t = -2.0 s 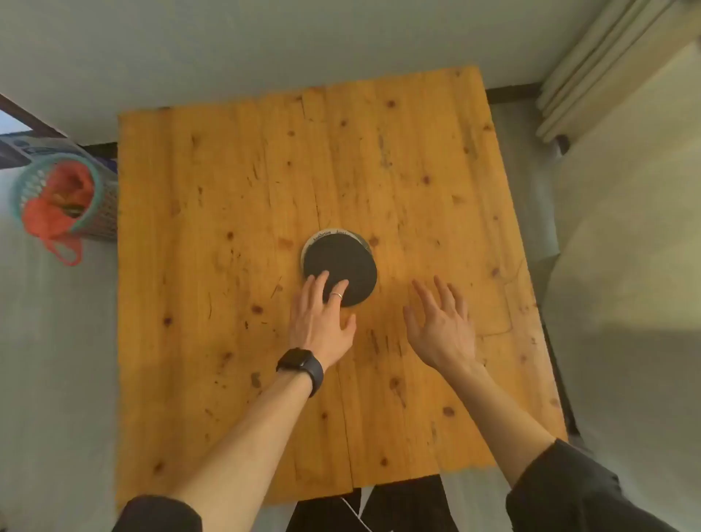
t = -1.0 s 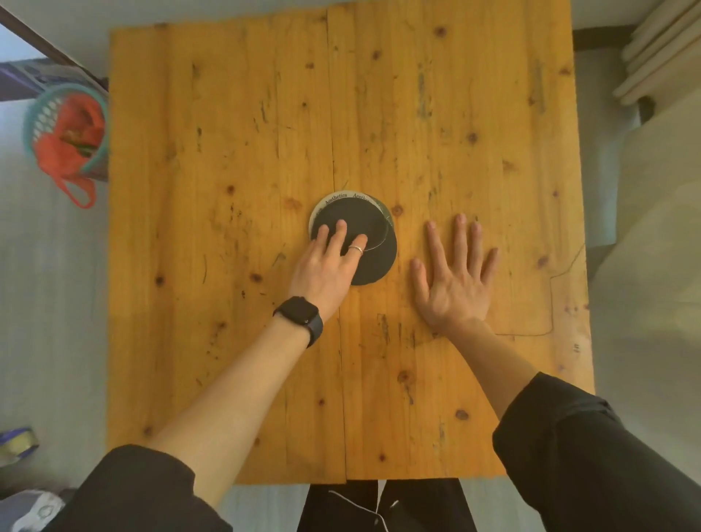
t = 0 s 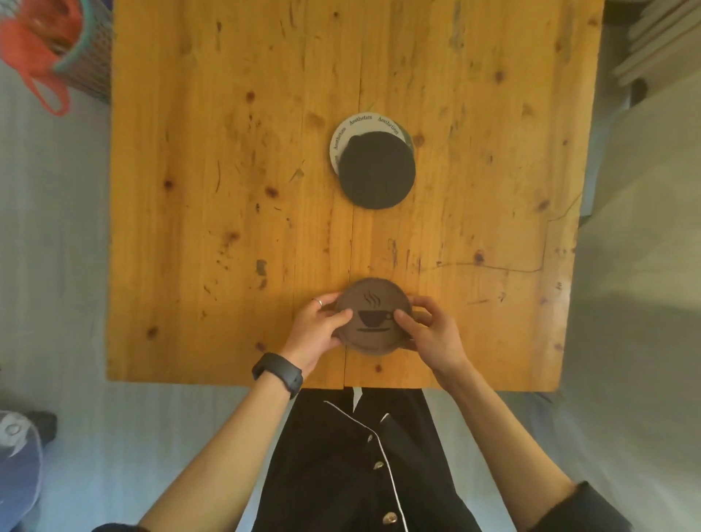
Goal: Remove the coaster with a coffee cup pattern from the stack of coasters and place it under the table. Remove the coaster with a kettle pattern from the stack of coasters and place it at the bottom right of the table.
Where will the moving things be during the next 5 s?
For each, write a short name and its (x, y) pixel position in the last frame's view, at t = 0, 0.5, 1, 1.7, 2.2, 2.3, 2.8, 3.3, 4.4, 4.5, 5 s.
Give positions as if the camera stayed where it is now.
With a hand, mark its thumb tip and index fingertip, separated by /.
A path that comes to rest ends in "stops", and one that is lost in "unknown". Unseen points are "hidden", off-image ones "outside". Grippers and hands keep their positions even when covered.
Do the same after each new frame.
brown coffee cup coaster: (372, 316) (356, 331) (348, 334) stops
gray kettle coaster: (377, 170) (377, 170) (377, 170) (377, 170) (377, 170) (377, 170) (377, 170) (380, 169) (464, 368) (488, 393) outside
left hand: (351, 311)/(347, 296) (326, 319)/(324, 317) (318, 322)/(314, 317) (318, 323)/(314, 318) (319, 327)/(321, 309) (320, 327)/(322, 311) (364, 237)/(358, 209) (380, 201)/(386, 167) (438, 354)/(428, 324) (458, 362)/(444, 333) (668, 379)/(656, 363)
right hand: (398, 312)/(400, 305) (385, 331)/(389, 321) (380, 325)/(384, 327) (378, 324)/(385, 328) (378, 327)/(386, 330) (379, 326)/(384, 328) (407, 252)/(421, 235) (412, 234)/(441, 203) (492, 397)/(498, 385) (518, 417)/(522, 402) outside

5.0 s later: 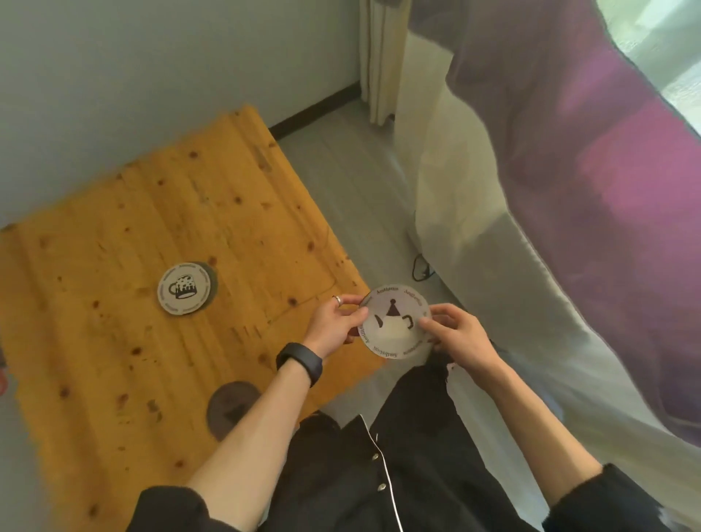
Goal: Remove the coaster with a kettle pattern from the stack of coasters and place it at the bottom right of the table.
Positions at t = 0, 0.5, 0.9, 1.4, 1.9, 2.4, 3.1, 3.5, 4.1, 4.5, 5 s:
gray kettle coaster: (394, 321) (473, 253) (407, 214) (324, 188) (298, 195) (292, 221) (291, 223) (284, 230) stops
left hand: (366, 310)/(364, 304) (449, 259)/(441, 252) (389, 229)/(377, 222) (321, 208)/(309, 212) (304, 211)/(302, 217) (298, 238)/(298, 246) (294, 242)/(293, 247) (288, 249)/(286, 252) (286, 246)/(284, 249) (287, 245)/(285, 251) (229, 264)/(213, 282)
right hand: (420, 317)/(419, 315) (495, 239)/(492, 233) (424, 197)/(419, 190) (322, 164)/(319, 164) (284, 178)/(281, 182) (282, 203)/(277, 205) (281, 205)/(276, 205) (273, 210)/(270, 209) (276, 211)/(272, 209) (278, 212)/(272, 210) (236, 228)/(217, 233)

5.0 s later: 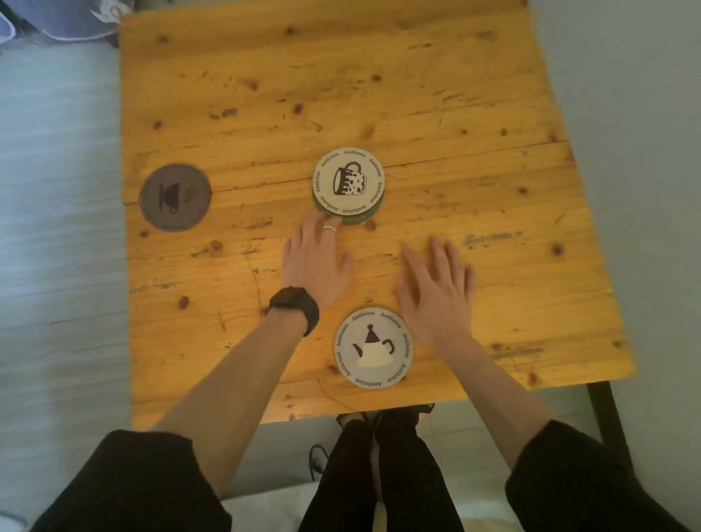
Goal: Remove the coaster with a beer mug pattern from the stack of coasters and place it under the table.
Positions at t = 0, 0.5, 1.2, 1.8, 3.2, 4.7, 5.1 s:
cream beer mug coaster: (348, 181) (349, 182) (354, 163) (512, 437) outside (514, 148) (512, 152)
left hand: (348, 251)/(335, 222) (346, 218)/(346, 197) (341, 181)/(339, 178) (463, 405)/(448, 398) outside (525, 169)/(512, 180) (525, 176)/(511, 180)
right hand: (402, 278)/(409, 249) (404, 278)/(415, 243) (397, 274)/(410, 243) (531, 486)/(540, 457) outside (512, 114)/(505, 115) (509, 119)/(502, 120)

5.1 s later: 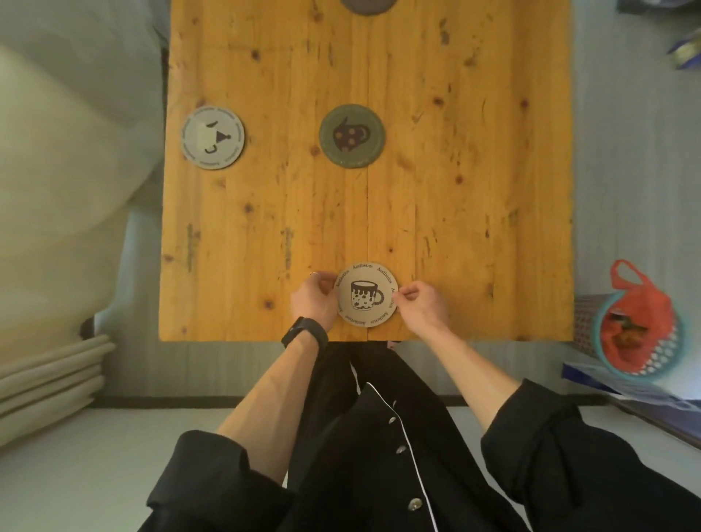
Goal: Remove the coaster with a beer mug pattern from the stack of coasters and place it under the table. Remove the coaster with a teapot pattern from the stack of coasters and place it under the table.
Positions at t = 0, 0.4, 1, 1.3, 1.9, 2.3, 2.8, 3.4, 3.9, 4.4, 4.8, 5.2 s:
green teapot coaster: (352, 136) (352, 136) (352, 136) (352, 136) (352, 136) (356, 139) (376, 182) (562, 319) outside outside (644, 142) (557, 116)
left hand: (333, 287)/(334, 279) (336, 288)/(336, 281) (336, 287)/(337, 280) (337, 285)/(335, 270) (350, 148)/(325, 121) (346, 143)/(330, 108) (356, 185)/(344, 178) (538, 293)/(539, 279) outside (678, 241)/(676, 232) (623, 170)/(608, 176) (548, 138)/(548, 149)
right hand: (395, 294)/(398, 291) (397, 294)/(400, 291) (398, 290)/(404, 290) (394, 289)/(399, 283) (391, 209)/(412, 179) (392, 206)/(414, 178) (412, 179)/(421, 191) (597, 354)/(605, 345) outside outside (693, 116)/(690, 104) (576, 78)/(569, 79)

